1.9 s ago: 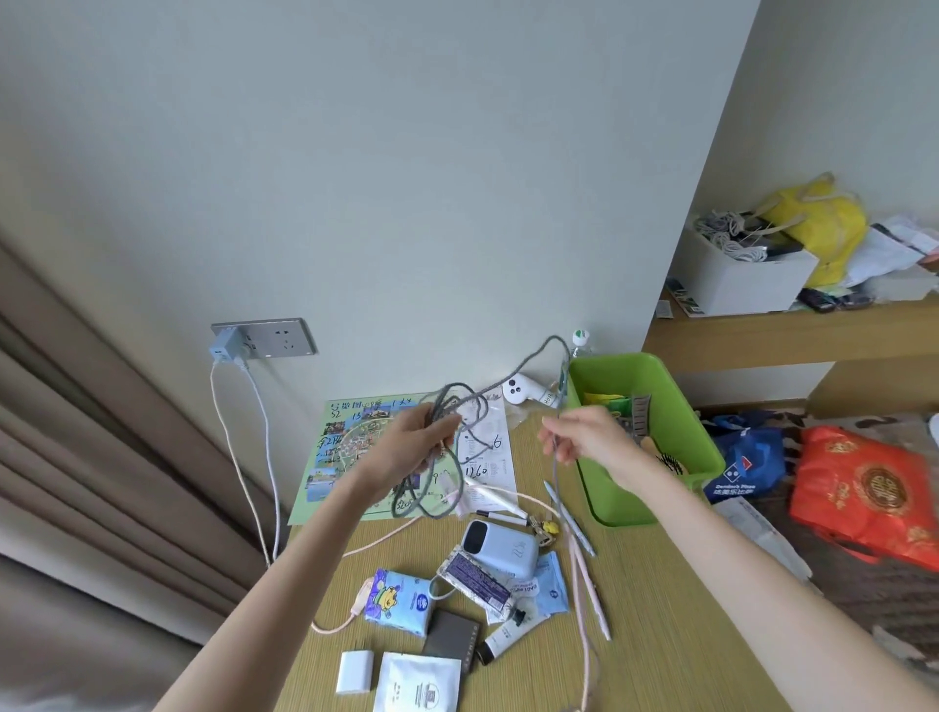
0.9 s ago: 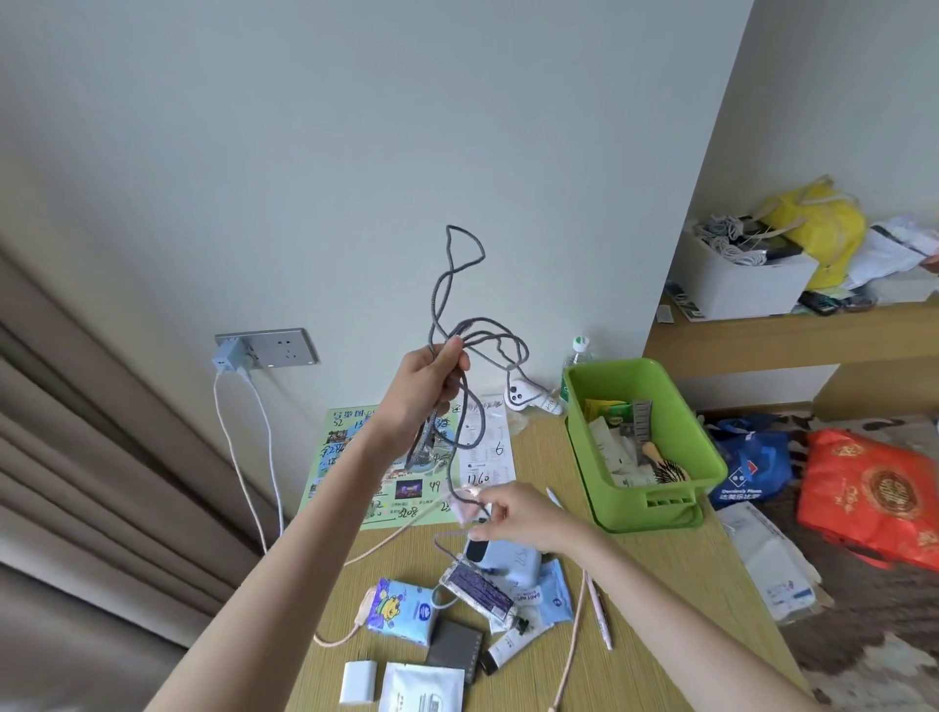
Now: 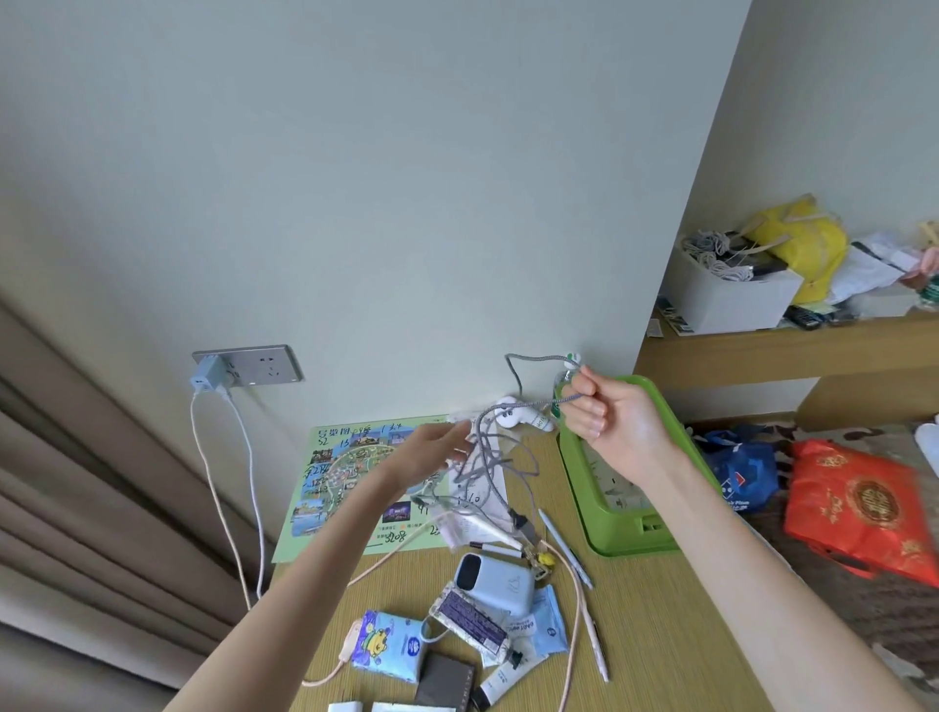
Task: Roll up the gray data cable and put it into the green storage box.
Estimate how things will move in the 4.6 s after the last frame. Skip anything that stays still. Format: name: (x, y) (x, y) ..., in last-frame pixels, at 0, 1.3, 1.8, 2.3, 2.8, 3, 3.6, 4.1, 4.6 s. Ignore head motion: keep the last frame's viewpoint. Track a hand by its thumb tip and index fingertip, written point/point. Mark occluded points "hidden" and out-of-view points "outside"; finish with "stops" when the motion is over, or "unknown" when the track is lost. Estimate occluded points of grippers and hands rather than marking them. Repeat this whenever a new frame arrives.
gray data cable: (491, 455) (430, 382) (441, 402) (453, 395) (454, 410) (443, 375) (448, 370) (387, 369) (421, 389)
left hand: (468, 421)/(476, 442) (411, 320)/(442, 307) (427, 380)/(454, 372) (464, 385)/(455, 394) (467, 391)/(476, 421) (439, 360)/(459, 382) (446, 347)/(482, 362) (377, 336)/(394, 359) (416, 363)/(435, 381)
right hand: (577, 368)/(588, 391) (479, 429)/(471, 411) (466, 381)/(466, 378) (467, 368)/(466, 366) (475, 359)/(468, 369) (495, 356)/(476, 388) (458, 377)/(451, 395) (476, 388)/(489, 424) (477, 384)/(470, 394)

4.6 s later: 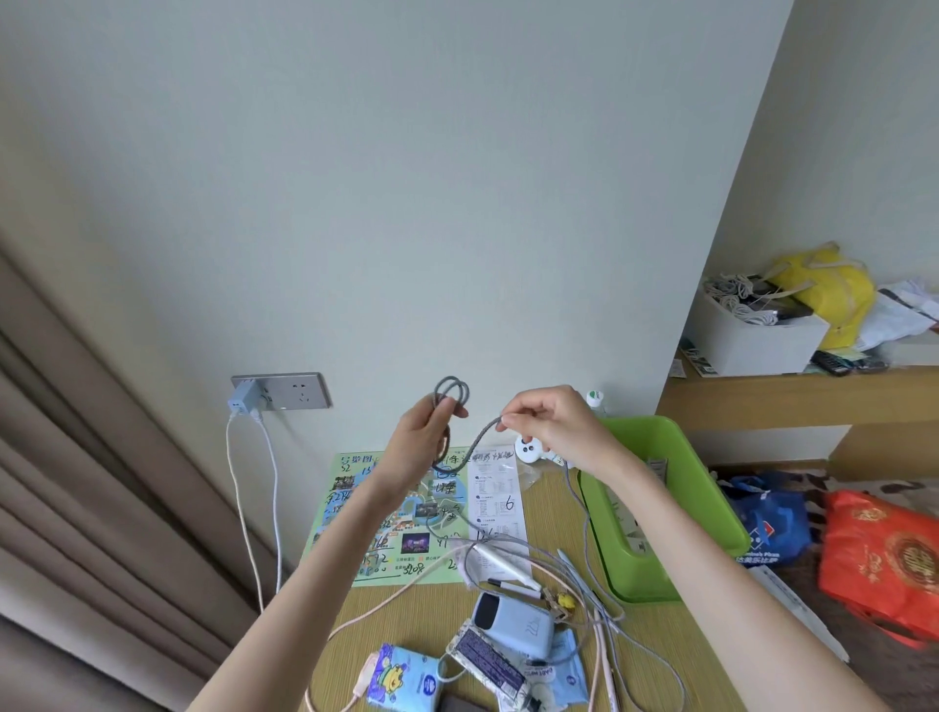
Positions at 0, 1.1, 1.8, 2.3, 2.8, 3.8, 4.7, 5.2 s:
gray data cable: (452, 423) (471, 397) (473, 395) (437, 394) (502, 429) (504, 453) (500, 411) (445, 390)
left hand: (448, 397)/(465, 415) (457, 376)/(485, 376) (464, 376)/(486, 399) (433, 369)/(449, 391) (499, 399)/(509, 433) (511, 430)/(519, 461) (494, 390)/(522, 407) (433, 369)/(458, 382)
right hand: (506, 420)/(499, 430) (523, 403)/(513, 432) (494, 416)/(505, 458) (534, 422)/(541, 439) (519, 384)/(522, 395) (515, 417)/(508, 417) (505, 405)/(513, 440) (507, 417)/(527, 450)

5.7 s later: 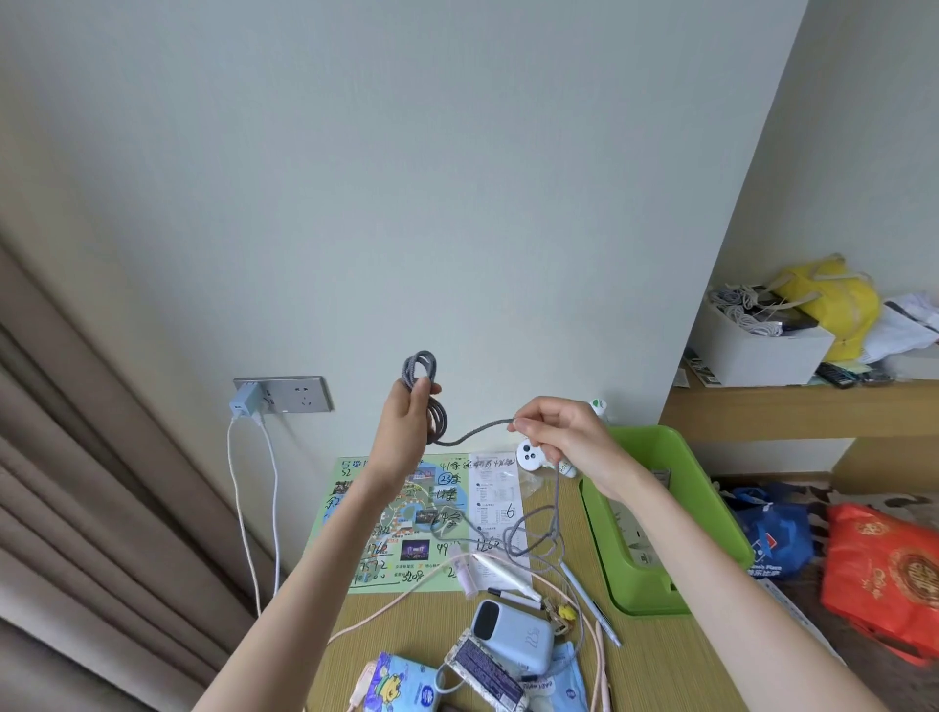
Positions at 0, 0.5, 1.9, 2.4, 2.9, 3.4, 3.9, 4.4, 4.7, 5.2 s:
gray data cable: (427, 396) (482, 425) (476, 389) (407, 383) (445, 421) (490, 431) (462, 397) (466, 391) (436, 381) (440, 402)
left hand: (421, 377)/(437, 389) (486, 399)/(499, 416) (482, 378)/(489, 395) (409, 359)/(417, 378) (451, 405)/(456, 423) (504, 421)/(504, 446) (467, 379)/(494, 377) (472, 370)/(493, 384) (435, 356)/(455, 374) (444, 383)/(454, 398)
right hand: (518, 422)/(513, 431) (492, 402)/(505, 399) (483, 400)/(488, 436) (499, 435)/(515, 452) (504, 399)/(493, 402) (505, 381)/(501, 386) (501, 394)/(496, 428) (483, 394)/(485, 446) (485, 424)/(508, 455) (504, 384)/(510, 404)

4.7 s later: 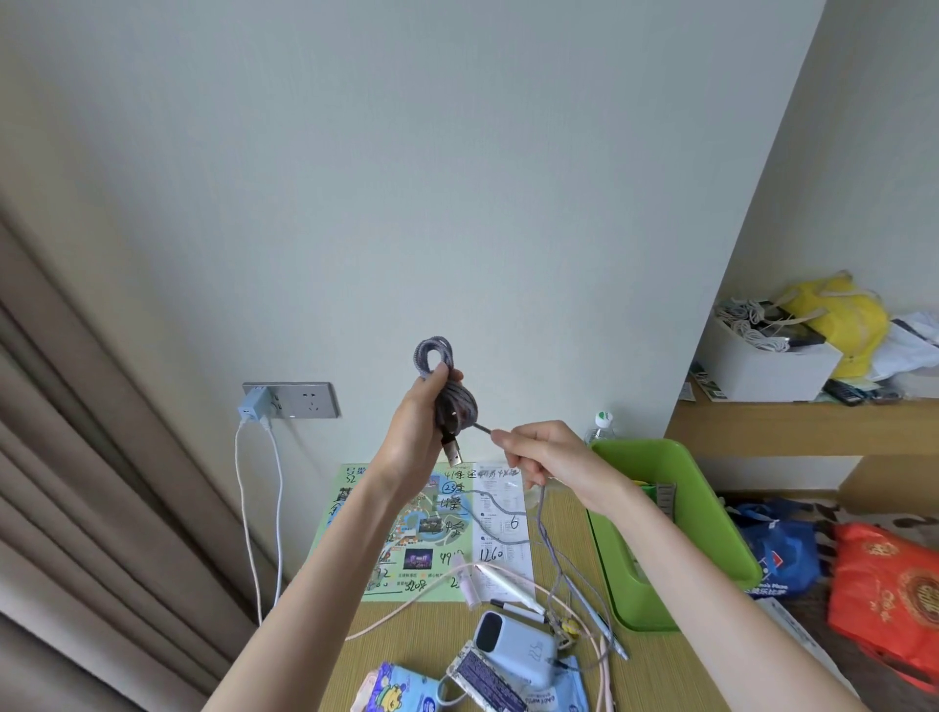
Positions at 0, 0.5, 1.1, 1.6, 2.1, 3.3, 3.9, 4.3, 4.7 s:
gray data cable: (446, 391) (449, 411) (492, 433) (474, 407) (469, 398) (490, 436) (401, 390) (384, 384) (432, 391)
left hand: (445, 366)/(465, 383) (454, 392)/(463, 407) (506, 421)/(518, 436) (477, 388)/(498, 391) (475, 379)/(490, 390) (511, 414)/(512, 437) (401, 399)/(397, 417) (389, 369)/(400, 377) (437, 375)/(455, 382)
right hand: (493, 434)/(516, 465) (513, 395)/(519, 414) (514, 377)/(515, 403) (502, 399)/(496, 430) (491, 407)/(494, 440) (510, 397)/(524, 421) (543, 375)/(541, 402) (516, 422)/(518, 428) (474, 427)/(466, 451)

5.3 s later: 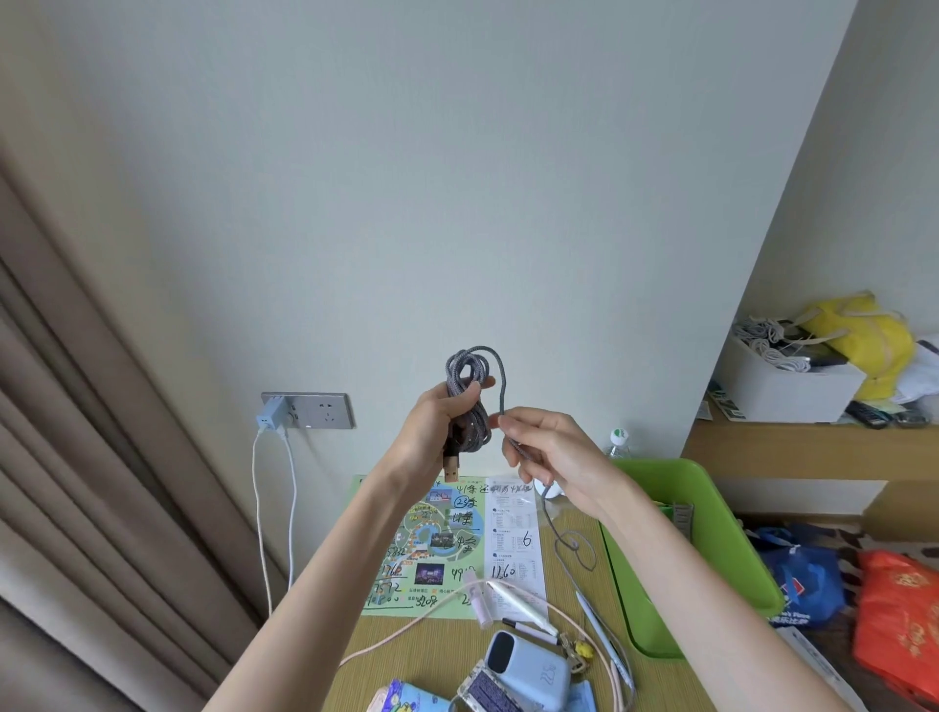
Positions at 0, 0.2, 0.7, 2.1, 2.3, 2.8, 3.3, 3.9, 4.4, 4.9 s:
gray data cable: (469, 401) (479, 404) (473, 406) (504, 455) (500, 441) (496, 416) (488, 405) (424, 409) (484, 441) (499, 455)
left hand: (478, 386)/(496, 385) (488, 393)/(509, 393) (481, 389)/(493, 408) (520, 435)/(530, 459) (506, 416)/(526, 442) (502, 391)/(529, 405) (495, 381)/(510, 402) (431, 380)/(439, 404) (496, 415)/(498, 440) (514, 427)/(524, 456)
right hand: (499, 423)/(485, 432) (497, 428)/(500, 445) (491, 431)/(489, 462) (507, 403)/(530, 400) (533, 393)/(529, 416) (510, 413)/(509, 439) (497, 416)/(504, 448) (524, 414)/(522, 429) (514, 393)/(510, 413) (511, 390)/(529, 409)

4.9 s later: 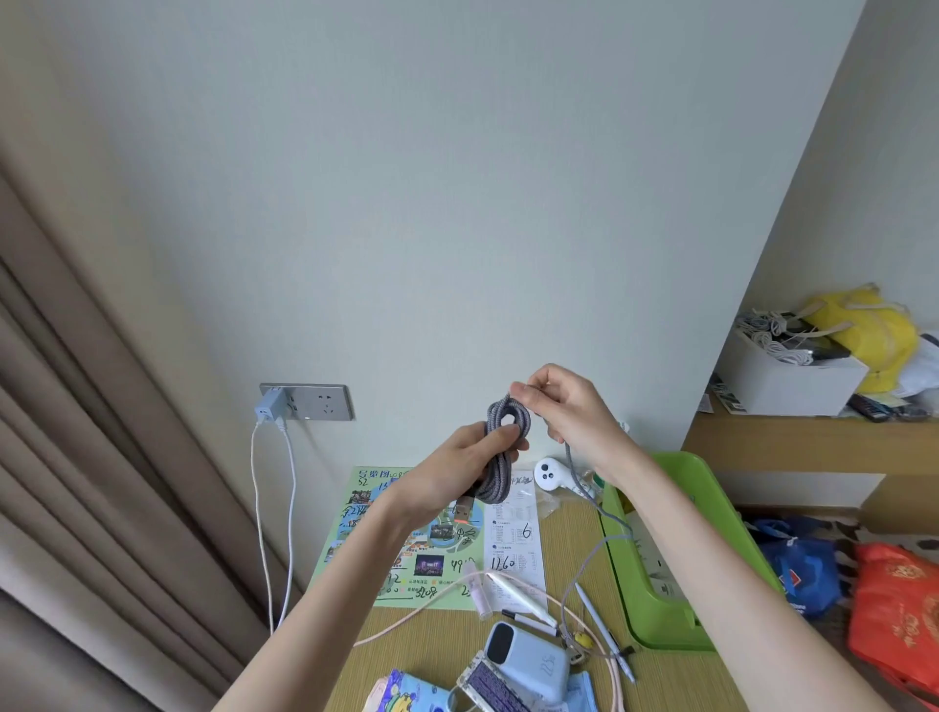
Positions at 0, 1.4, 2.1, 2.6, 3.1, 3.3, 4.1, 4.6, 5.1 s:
gray data cable: (500, 448) (437, 396) (507, 461) (491, 412) (478, 401) (456, 396) (493, 453) (517, 467) (512, 423)
left hand: (516, 419)/(526, 449) (437, 362)/(454, 387) (531, 443)/(516, 463) (510, 394)/(503, 418) (489, 371)/(502, 387) (456, 362)/(476, 376) (524, 446)/(516, 449) (535, 484)/(522, 463) (525, 432)/(493, 419)
right hand: (513, 382)/(531, 401) (510, 428)/(533, 456) (496, 402)/(511, 400) (523, 385)/(524, 408) (499, 420)/(508, 430) (495, 443)/(497, 449) (518, 414)/(527, 413) (509, 429)/(518, 428) (528, 423)/(518, 435)

